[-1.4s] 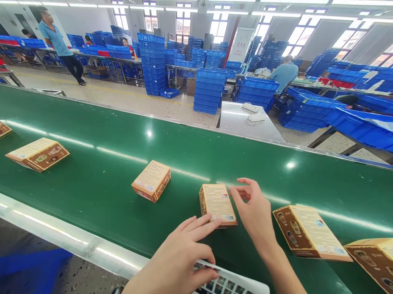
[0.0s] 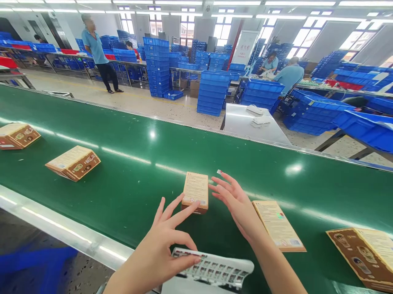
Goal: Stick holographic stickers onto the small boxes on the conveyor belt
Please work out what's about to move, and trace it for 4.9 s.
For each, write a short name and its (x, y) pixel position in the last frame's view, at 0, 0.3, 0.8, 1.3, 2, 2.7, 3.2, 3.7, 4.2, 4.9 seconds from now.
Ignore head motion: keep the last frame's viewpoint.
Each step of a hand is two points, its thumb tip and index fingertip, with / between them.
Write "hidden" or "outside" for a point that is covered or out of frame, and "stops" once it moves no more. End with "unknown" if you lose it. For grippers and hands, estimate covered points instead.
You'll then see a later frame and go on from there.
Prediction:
holographic sticker sheet: (212, 270) (220, 275) (224, 284) (243, 287) (225, 278) (211, 260) (173, 239) (191, 262) (202, 268) (210, 248)
small holographic sticker: (219, 171) (214, 184) (225, 190) (239, 192) (264, 200) (264, 200) hidden hidden hidden hidden
small holographic sticker: hidden hidden hidden hidden hidden hidden (203, 186) (170, 181) (181, 188) (197, 197)
left hand: (196, 256)/(195, 263) (204, 259)/(203, 263) (218, 284)/(216, 281) (236, 292)/(234, 288) (218, 251)/(214, 263) (194, 232)/(190, 249) (154, 224)/(153, 233) (178, 245)/(177, 250) (195, 256)/(194, 261) (186, 230)/(184, 245)
right hand: (218, 183)/(219, 172) (217, 182)/(214, 184) (227, 188)/(225, 190) (238, 187)/(248, 185) (235, 250)/(239, 262) (242, 246)/(239, 253) (209, 196)/(205, 188) (168, 179)/(168, 184) (180, 185)/(184, 191) (207, 202)/(202, 204)

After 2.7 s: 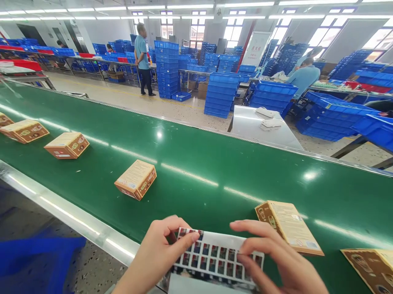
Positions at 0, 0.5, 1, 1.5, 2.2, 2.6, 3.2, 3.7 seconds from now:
holographic sticker sheet: (214, 260) (176, 236) (193, 260) (204, 267) (212, 248) (207, 240) (212, 227) (216, 214)
small holographic sticker: hidden (208, 185) (175, 180) (186, 187) (202, 196) hidden hidden hidden
left hand: (197, 230)/(192, 247) (159, 219)/(157, 228) (181, 242)/(180, 247) (197, 254)/(196, 259) (190, 227)/(187, 242) (196, 220)/(195, 238) unknown
right hand: (245, 249)/(242, 255) (214, 196)/(210, 188) (173, 177)/(174, 182) (185, 184)/(188, 190) (211, 202)/(207, 203) (209, 213)/(210, 225) unknown

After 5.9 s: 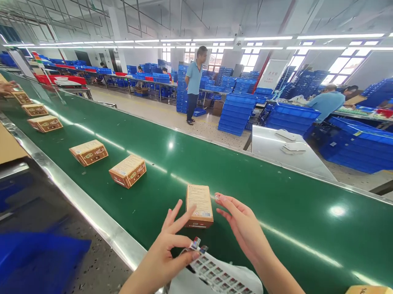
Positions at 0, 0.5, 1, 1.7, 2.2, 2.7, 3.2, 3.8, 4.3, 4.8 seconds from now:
holographic sticker sheet: (218, 276) (230, 293) outside outside outside outside (184, 284) (198, 289) outside outside
small holographic sticker: (217, 196) (222, 198) (236, 207) (299, 233) (299, 233) (299, 233) hidden hidden hidden hidden
small holographic sticker: hidden hidden hidden hidden hidden outside (238, 194) (217, 202) (231, 211) (279, 237)
left hand: (199, 250)/(194, 265) (222, 289)/outside outside outside outside (246, 291)/outside (180, 251)/(182, 269) (206, 275)/(200, 289) (227, 293)/outside outside
right hand: (222, 195)/(215, 198) (225, 202)/(222, 202) (237, 208)/(234, 212) (278, 213)/(274, 209) outside outside (227, 206)/(221, 191) (217, 198)/(216, 206) (229, 206)/(228, 214) (248, 206)/(249, 200)

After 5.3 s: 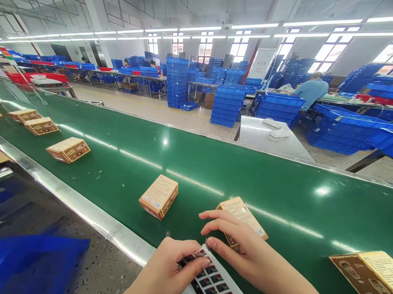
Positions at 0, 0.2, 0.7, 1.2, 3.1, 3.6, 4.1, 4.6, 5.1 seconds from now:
holographic sticker sheet: (210, 276) (205, 275) (181, 270) (189, 276) outside outside outside (233, 290) (229, 284)
small holographic sticker: hidden (200, 242) (196, 179) (197, 201) (314, 243) stops
left hand: (207, 255)/(189, 273) (200, 252)/(184, 273) (176, 242)/(172, 259) (197, 262)/(182, 281) (214, 287)/(211, 281) unknown
right hand: (208, 240)/(203, 241) (206, 240)/(207, 249) (195, 191)/(197, 183) (201, 197)/(203, 205) (249, 288)/(248, 291) (282, 226)/(272, 229) (308, 237)/(294, 239) (256, 280)/outside (257, 282)/outside

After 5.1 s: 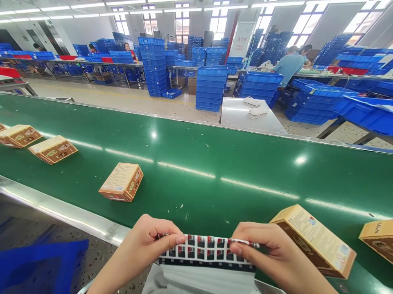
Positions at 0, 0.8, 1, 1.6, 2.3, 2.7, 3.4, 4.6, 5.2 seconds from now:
holographic sticker sheet: (206, 251) (206, 261) (210, 251) (228, 255) (221, 267) (196, 273) (215, 277) (216, 258) (166, 216)
small holographic sticker: hidden hidden hidden hidden (221, 208) (206, 186) (220, 197) (260, 208) (260, 208)
left hand: (185, 233)/(185, 255) (184, 240)/(174, 263) (191, 241)/(189, 242) (204, 240)/(212, 251) (197, 247)/(197, 268) (195, 270)/(199, 278) (220, 286)/(228, 291) (202, 237)/(204, 257) (146, 199)/(146, 210)
right hand: (227, 244)/(236, 269) (231, 252)/(232, 276) (234, 239)/(237, 266) (250, 239)/(241, 220) (232, 219)/(224, 214) (213, 185)/(210, 186) (224, 194)/(226, 203) (236, 249)/(228, 257) (220, 189)/(215, 190)

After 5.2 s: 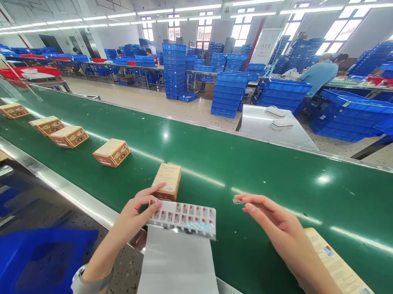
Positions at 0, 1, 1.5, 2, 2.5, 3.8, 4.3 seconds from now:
holographic sticker sheet: (182, 222) (224, 286) (229, 288) (236, 287) outside (214, 260) hidden
small holographic sticker: (238, 200) (213, 196) (227, 201) (242, 207) (242, 207) (242, 207) hidden
left hand: (164, 202)/(162, 213) (215, 267)/(217, 285) (233, 284)/outside outside (233, 252)/(235, 269) (226, 249)/(219, 261) unknown
right hand: (246, 204)/(238, 203) (211, 193)/(214, 199) (225, 197)/(229, 204) (249, 195)/(254, 197) (281, 222)/(270, 217) (263, 276)/(244, 275) unknown

